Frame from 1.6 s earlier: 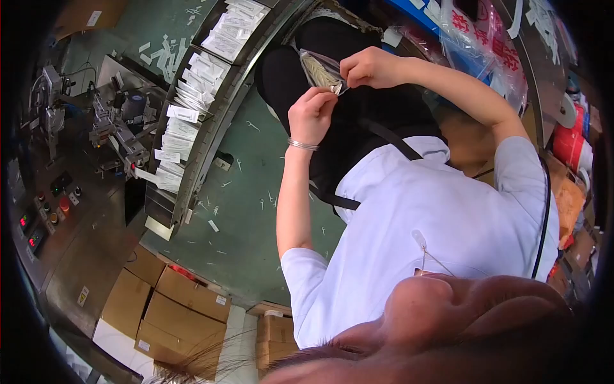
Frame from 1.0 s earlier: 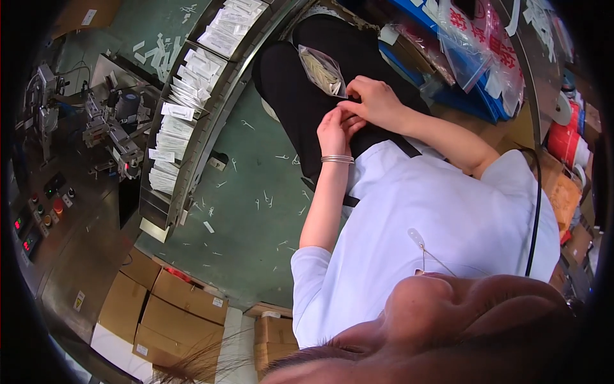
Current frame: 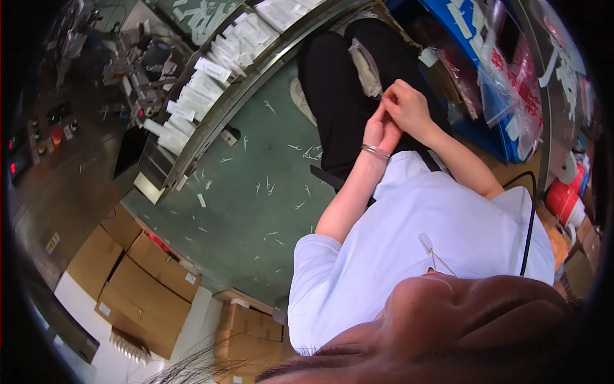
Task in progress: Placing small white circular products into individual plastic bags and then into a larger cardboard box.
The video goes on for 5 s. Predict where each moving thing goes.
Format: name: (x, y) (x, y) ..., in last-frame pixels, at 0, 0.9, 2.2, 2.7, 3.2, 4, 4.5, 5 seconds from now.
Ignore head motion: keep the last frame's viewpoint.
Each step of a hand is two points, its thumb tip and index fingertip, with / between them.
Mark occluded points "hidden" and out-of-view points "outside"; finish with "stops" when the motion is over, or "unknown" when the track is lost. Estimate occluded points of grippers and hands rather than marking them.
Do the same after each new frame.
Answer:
clear zip bag filled with white sachets: (366, 69) (363, 69) (372, 67) (407, 74) (424, 91) (448, 235) hidden hidden
left hand: (382, 98)/(392, 91) (384, 98)/(393, 88) (390, 92)/(397, 94) (382, 96)/(380, 95) (414, 76)/(404, 59) (475, 126)/(474, 115) (379, 52)/(373, 48) (365, 75)/(361, 63)
right hand: (388, 97)/(391, 99) (377, 77)/(381, 77) (354, 23)/(360, 22) (433, 68)/(432, 71) (435, 98)/(452, 68) (439, 235)/(444, 244) (377, 240)/(377, 237) (496, 153)/(485, 149)

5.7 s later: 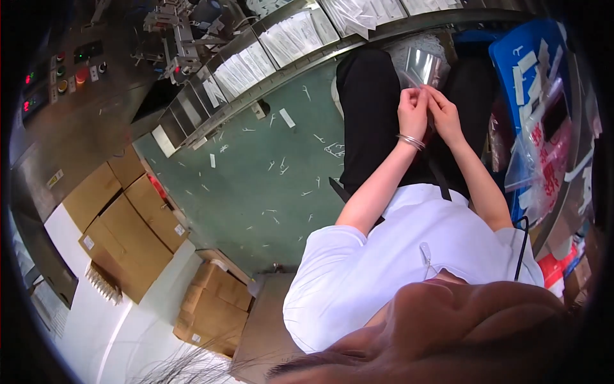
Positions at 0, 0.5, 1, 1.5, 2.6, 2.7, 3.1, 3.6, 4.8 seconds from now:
clear plastic zip bag: (422, 69) (449, 83) (453, 111) (451, 106) (444, 110) (443, 105) (447, 109) stops
small bunch of white sachets: hidden hidden hidden hidden (419, 0) outside outside outside outside
left hand: (420, 90)/(424, 90) (442, 99)/(436, 106) (430, 105)/(423, 114) (421, 101)/(411, 113) (430, 97)/(423, 103) (427, 95)/(419, 101) (390, 20)/(388, 31) outside outside
right hand: (429, 94)/(424, 86) (438, 117)/(439, 108) (434, 114)/(428, 120) (428, 131)/(424, 127) (411, 4)/outside (407, 4)/outside outside outside (415, 4)/outside

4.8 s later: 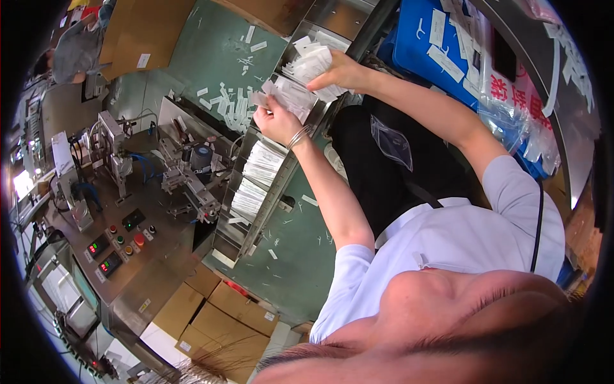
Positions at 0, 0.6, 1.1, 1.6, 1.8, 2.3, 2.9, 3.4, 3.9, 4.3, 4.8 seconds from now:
clear plastic zip bag: (391, 143) (391, 143) (391, 143) (391, 143) (391, 143) (395, 137) (388, 132) (393, 130) (393, 126) (399, 145) (404, 153)
small bunch of white sachets: (314, 65) (441, 36) (441, 47) (447, 39) (445, 45) (435, 112) (421, 126) (411, 139) (415, 142) (410, 150) (405, 155)
thick bunch of white sachets: hidden (317, 59) (317, 59) (317, 59) (317, 59) (317, 59) (317, 59) (317, 59) (317, 59) (317, 59) (310, 70)
left hand: (269, 95)/(272, 101) (420, 21)/(424, 21) (436, 20)/(437, 12) (444, 66)/(439, 66) (437, 79)/(436, 81) (406, 146)/(401, 142) (397, 146)/(396, 148) (396, 139)/(395, 134) (417, 150)/(412, 128) (422, 169)/(399, 137) (308, 84)/(293, 85)
right hand: (311, 87)/(300, 68) (426, 50)/(439, 18) (433, 64)/(446, 25) (451, 34)/(442, 22) (453, 37)/(444, 23) (430, 122)/(417, 99) (403, 141)/(399, 128) (416, 155)/(406, 142) (410, 155)/(410, 147) (377, 112)/(380, 95) (303, 78)/(332, 50)

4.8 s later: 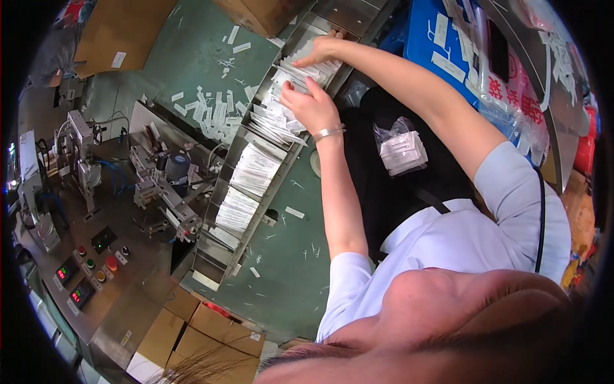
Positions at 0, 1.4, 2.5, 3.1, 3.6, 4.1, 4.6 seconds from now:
thick bunch of white sachets: (309, 65) (381, 24) (456, 40) (458, 41) (465, 47) (442, 101) (449, 112)
left hand: (311, 78)/(292, 80) (383, 43)/(364, 28) (434, 20)/(432, 18) (448, 26)/(446, 19) (444, 43)/(439, 23) (431, 110)/(424, 94) (441, 130)/(441, 115)
right hand: (298, 75)/(327, 50) (385, 37)/(366, 19) (441, 68)/(464, 21) (441, 70)/(463, 23) (450, 70)/(459, 26) (439, 110)/(428, 78) (443, 113)/(431, 93)

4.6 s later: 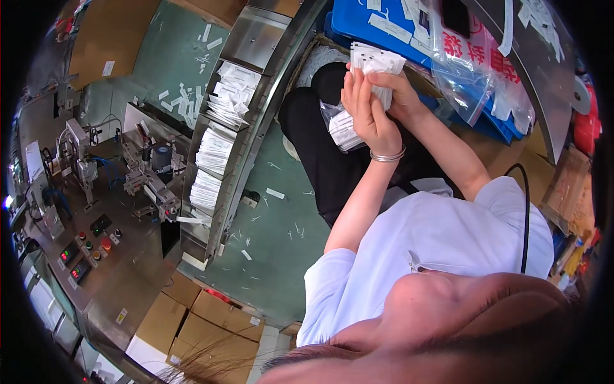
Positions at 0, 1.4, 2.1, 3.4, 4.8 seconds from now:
thick bunch of white sachets: (376, 71) (351, 128) (347, 124) (350, 127) (337, 123)
left hand: (375, 93)/(370, 76) (344, 135)/(343, 132) (350, 131)/(343, 132) (347, 127)/(343, 131) (363, 129)/(315, 119)
right hand: (372, 74)/(361, 57) (364, 130)/(348, 121) (363, 124)/(350, 110) (357, 118)/(349, 107) (352, 113)/(355, 106)

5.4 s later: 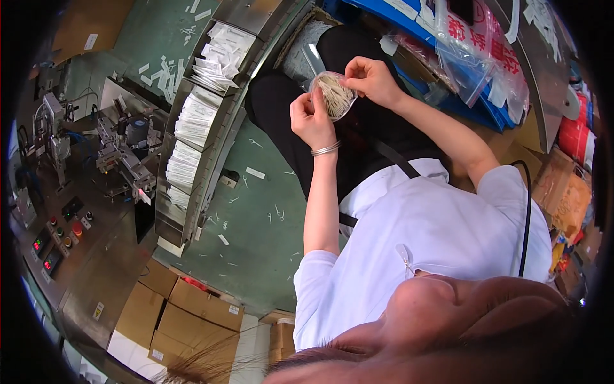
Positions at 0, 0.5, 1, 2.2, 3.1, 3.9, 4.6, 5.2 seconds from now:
clear plastic zip bag: (333, 95) (330, 96) (326, 90) (316, 74) (332, 92) (328, 90) (314, 90) (319, 88)
left hand: (315, 92)/(313, 96) (316, 98)/(318, 96) (321, 101)/(319, 96) (311, 82)/(308, 77) (312, 67)/(313, 65) (300, 77)/(296, 78) (336, 122)/(344, 114) (337, 120)/(341, 115)
right hand: (343, 81)/(350, 79) (340, 112)/(341, 105) (328, 109)/(325, 104) (328, 96)/(330, 92) (363, 120)/(362, 117) (352, 117)/(357, 116) (337, 118)/(338, 115) (334, 107)/(341, 99)

